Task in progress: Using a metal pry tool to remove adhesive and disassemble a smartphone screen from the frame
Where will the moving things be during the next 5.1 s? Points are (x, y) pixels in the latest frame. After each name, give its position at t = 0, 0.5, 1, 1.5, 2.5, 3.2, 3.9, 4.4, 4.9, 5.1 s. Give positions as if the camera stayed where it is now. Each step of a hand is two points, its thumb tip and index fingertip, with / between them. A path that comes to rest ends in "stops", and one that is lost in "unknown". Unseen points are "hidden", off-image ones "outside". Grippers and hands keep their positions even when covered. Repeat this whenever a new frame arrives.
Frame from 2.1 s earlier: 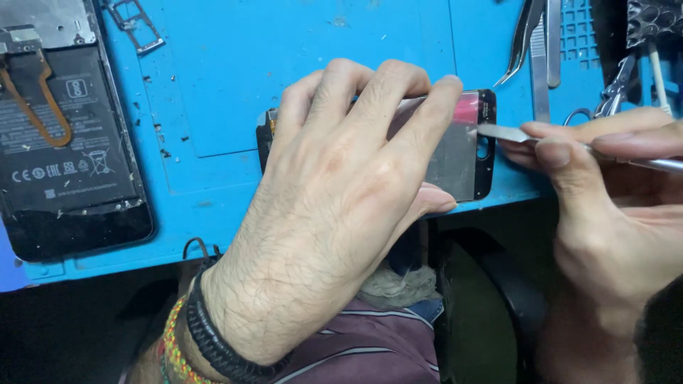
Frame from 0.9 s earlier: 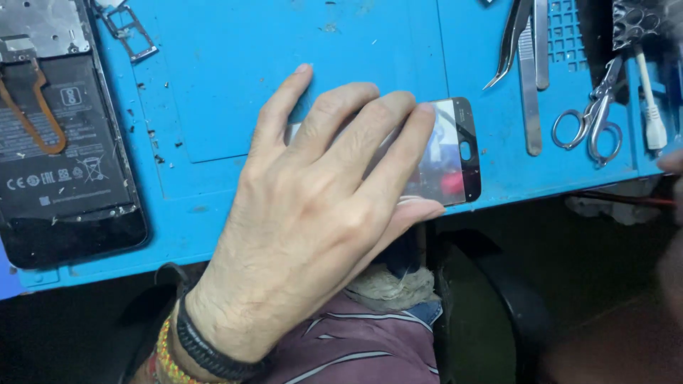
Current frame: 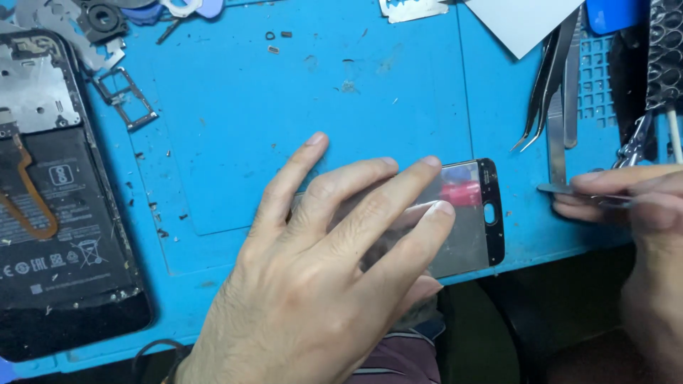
metal pry tool: (619, 201) (604, 219) (610, 227) (605, 235) (609, 230) (608, 229) (605, 231) (608, 229) stops
left hand: (439, 275)/(441, 213) (436, 270)/(451, 214) (434, 269)/(453, 213) (436, 267)/(455, 211) stops
right hand: (650, 187)/(601, 188) (559, 195)/(604, 200) (552, 192)/(579, 210) (554, 190)/(556, 213) (557, 191)/(549, 204) (556, 190)/(564, 204) (553, 184)/(562, 202) (555, 187)/(544, 198) (560, 188)/(544, 209) (559, 190)/(549, 198)

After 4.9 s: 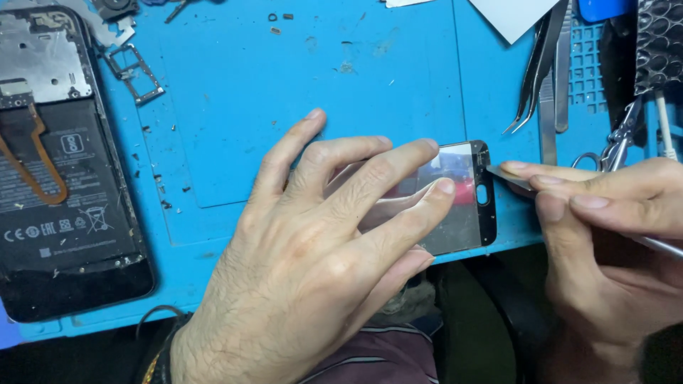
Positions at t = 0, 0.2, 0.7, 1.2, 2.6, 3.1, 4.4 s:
right hand: (547, 177)/(532, 197) (546, 179)/(536, 186) (555, 176)/(557, 199) (552, 174)/(539, 188) (538, 188)/(537, 200) (531, 178)/(533, 202) (531, 180)/(547, 209)

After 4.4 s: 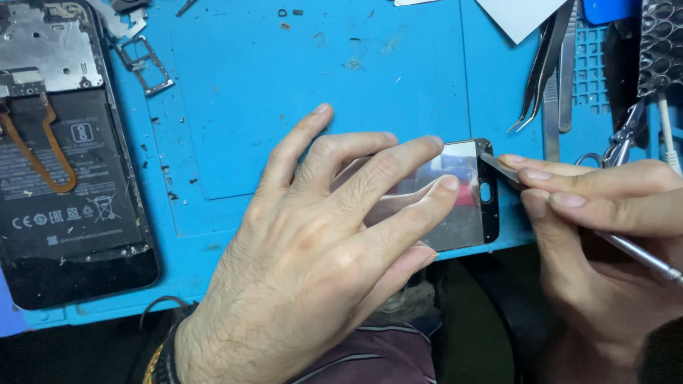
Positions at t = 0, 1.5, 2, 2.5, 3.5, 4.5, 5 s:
metal pry tool: (585, 221) (572, 204) (573, 209) (576, 207) (577, 210) (574, 215) (570, 220)
left hand: (425, 261)/(447, 186) (434, 221)/(429, 179) (434, 229)/(431, 182) (419, 233)/(431, 186) (422, 239)/(433, 186) (418, 241)/(436, 189) (419, 238)/(429, 189)
right hand: (531, 178)/(547, 206) (538, 175)/(540, 190) (537, 174)/(539, 188) (538, 181)/(532, 166) (537, 178)/(530, 170) (532, 174)/(527, 171) (534, 182)/(533, 184)

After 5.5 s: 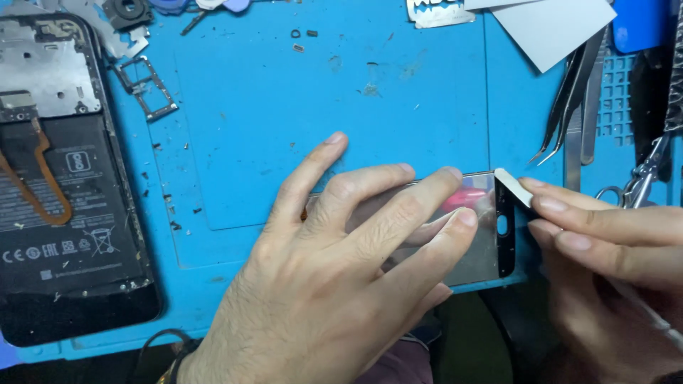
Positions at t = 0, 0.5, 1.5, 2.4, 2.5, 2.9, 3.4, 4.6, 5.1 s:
smartphone screen panel: (400, 234) (400, 233) (399, 234) (398, 233) (399, 233) (399, 234) (401, 235) (412, 207) (408, 209)
metal pry tool: (591, 259) (589, 258) (591, 253) (590, 256) (593, 249) (595, 251) (598, 248) (617, 158) (614, 168)
left hand: (435, 268)/(458, 224) (444, 261)/(456, 225) (441, 258)/(456, 221) (447, 251)/(452, 222) (438, 248)/(453, 222) (443, 257)/(452, 223) (448, 253)/(456, 224) (493, 258)/(487, 206) (475, 249)/(506, 203)
right hand: (546, 222)/(553, 239) (539, 231)/(546, 236) (538, 220)/(544, 230) (539, 219)/(548, 217) (548, 214)/(548, 185) (543, 213)/(543, 196) (547, 210)/(547, 191) (594, 160)/(559, 149) (603, 163)/(608, 149)

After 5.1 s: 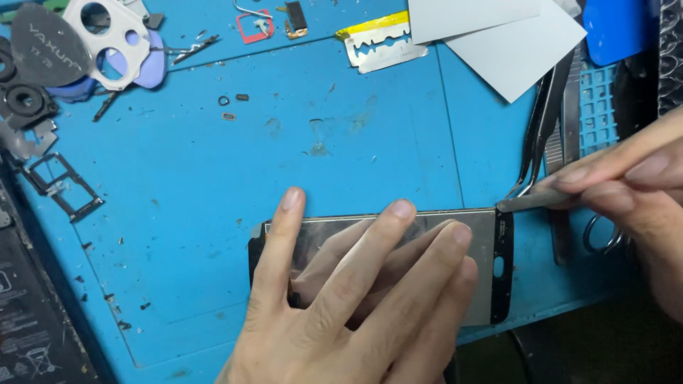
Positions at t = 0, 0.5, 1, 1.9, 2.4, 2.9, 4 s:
left hand: (457, 316)/(486, 261) (488, 382)/(488, 258) (488, 376)/(486, 265) (474, 340)/(481, 268) (474, 337)/(482, 267) (473, 342)/(480, 272) (462, 328)/(480, 272)
right hand: (596, 178)/(600, 162) (579, 169)/(580, 170) (571, 173)/(559, 170) (574, 174)/(596, 167) (567, 168)/(569, 186) (587, 180)/(616, 170) (583, 184)/(621, 176)

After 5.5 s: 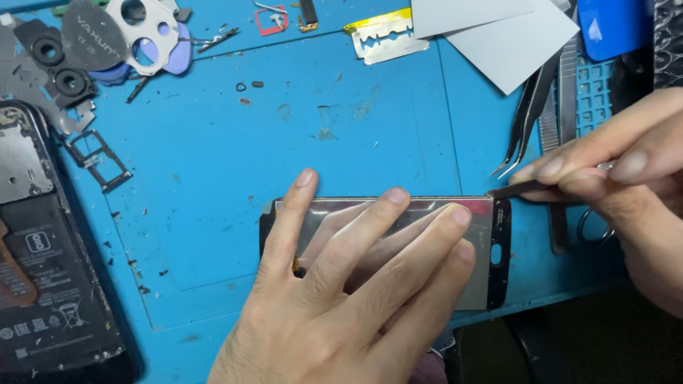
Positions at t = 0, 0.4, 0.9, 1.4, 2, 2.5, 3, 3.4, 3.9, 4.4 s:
metal pry tool: (602, 167) (597, 167) (588, 168) (593, 173) (598, 173) (586, 167) (581, 170) stops
left hand: (465, 320)/(469, 250) (469, 335)/(467, 245) (471, 351)/(467, 242) (475, 354)/(465, 248) (466, 347)/(468, 249) (432, 298)/(456, 258) (446, 351)/(455, 260) (454, 292)/(460, 267) (455, 297)/(463, 267) (456, 298)/(462, 264)
right hand: (564, 165)/(561, 174) (565, 166)/(569, 162) (550, 162)/(590, 151) (599, 203)/(557, 187) (566, 169)/(558, 166) (543, 165)/(529, 163) (553, 168)/(589, 163) (524, 155)/(567, 163) (536, 156)/(557, 166) (543, 163)/(574, 150)

